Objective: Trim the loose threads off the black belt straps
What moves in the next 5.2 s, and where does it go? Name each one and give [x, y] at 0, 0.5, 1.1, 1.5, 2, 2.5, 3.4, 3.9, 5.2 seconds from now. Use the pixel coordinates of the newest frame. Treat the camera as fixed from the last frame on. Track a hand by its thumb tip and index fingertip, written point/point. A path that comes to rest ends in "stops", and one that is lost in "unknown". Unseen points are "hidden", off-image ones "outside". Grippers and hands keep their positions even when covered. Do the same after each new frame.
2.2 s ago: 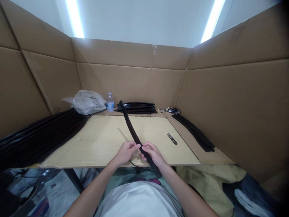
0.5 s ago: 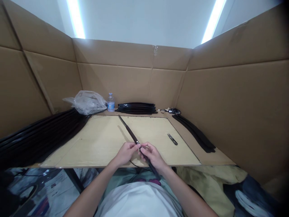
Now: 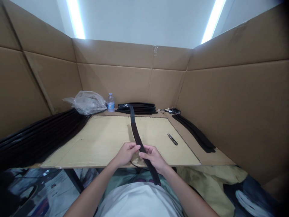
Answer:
left hand: [141, 146]/[138, 154] [140, 145]/[140, 153] [141, 146]/[141, 152] [141, 145]/[142, 153] [141, 145]/[142, 152] [141, 145]/[141, 152] [141, 145]/[141, 153] [141, 146]/[141, 153] [141, 145]/[143, 151]
right hand: [140, 154]/[137, 150] [143, 146]/[138, 145] [140, 151]/[137, 149] [140, 152]/[140, 146] [141, 150]/[141, 146] [141, 150]/[141, 146] [143, 146]/[139, 148] [140, 154]/[139, 149] [141, 149]/[139, 147]

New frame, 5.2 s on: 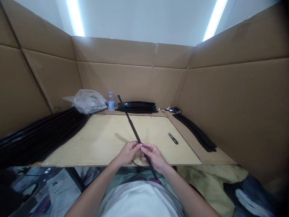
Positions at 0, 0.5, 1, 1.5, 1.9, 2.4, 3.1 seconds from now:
curved black strap: [137, 137] [139, 127] [139, 120] [136, 121] [138, 120] stops
thin dark cord: [136, 165] [143, 162] [146, 156] [146, 155] [145, 155] [145, 155] [147, 157]
left hand: [142, 144]/[143, 150] [143, 132]/[144, 138] [141, 122]/[140, 128] stops
right hand: [142, 149]/[140, 146] [141, 136]/[140, 134] [143, 121]/[143, 123] [139, 126]/[137, 125] [139, 128]/[141, 125] [141, 123]/[140, 127] [142, 123]/[141, 128]

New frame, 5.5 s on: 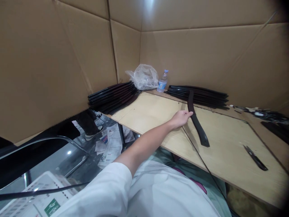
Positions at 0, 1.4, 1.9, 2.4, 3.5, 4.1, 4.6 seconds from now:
curved black strap: hidden [194, 119] [194, 117] [197, 113] [196, 106] stops
thin dark cord: hidden [202, 160] [199, 156] [198, 152] stops

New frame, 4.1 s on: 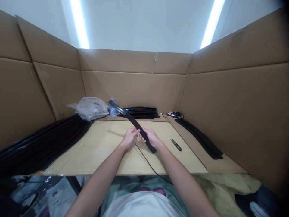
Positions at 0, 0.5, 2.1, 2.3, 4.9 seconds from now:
right hand: [141, 127]/[139, 131] [141, 128]/[140, 132] [141, 129]/[143, 132] [141, 128]/[142, 133] [166, 176]/[168, 180]

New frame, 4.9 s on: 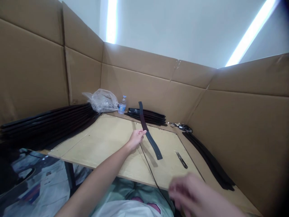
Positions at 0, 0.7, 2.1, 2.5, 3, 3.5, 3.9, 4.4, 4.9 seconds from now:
right hand: [172, 193]/[173, 198] [152, 132]/[148, 139] [148, 137]/[146, 135] [148, 139]/[152, 138] [151, 134]/[151, 136] [148, 139]/[149, 137] [152, 132]/[151, 136] [152, 133]/[152, 136] [148, 138]/[147, 133]

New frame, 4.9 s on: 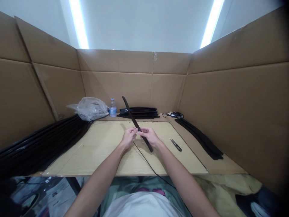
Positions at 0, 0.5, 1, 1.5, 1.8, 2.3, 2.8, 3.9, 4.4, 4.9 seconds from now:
right hand: [138, 134]/[138, 129] [140, 132]/[140, 131] [139, 129]/[141, 131] [142, 128]/[143, 130] [141, 130]/[142, 131] [141, 128]/[141, 131] [141, 128]/[142, 132] [141, 127]/[141, 132] [141, 128]/[142, 132] [139, 132]/[139, 128]

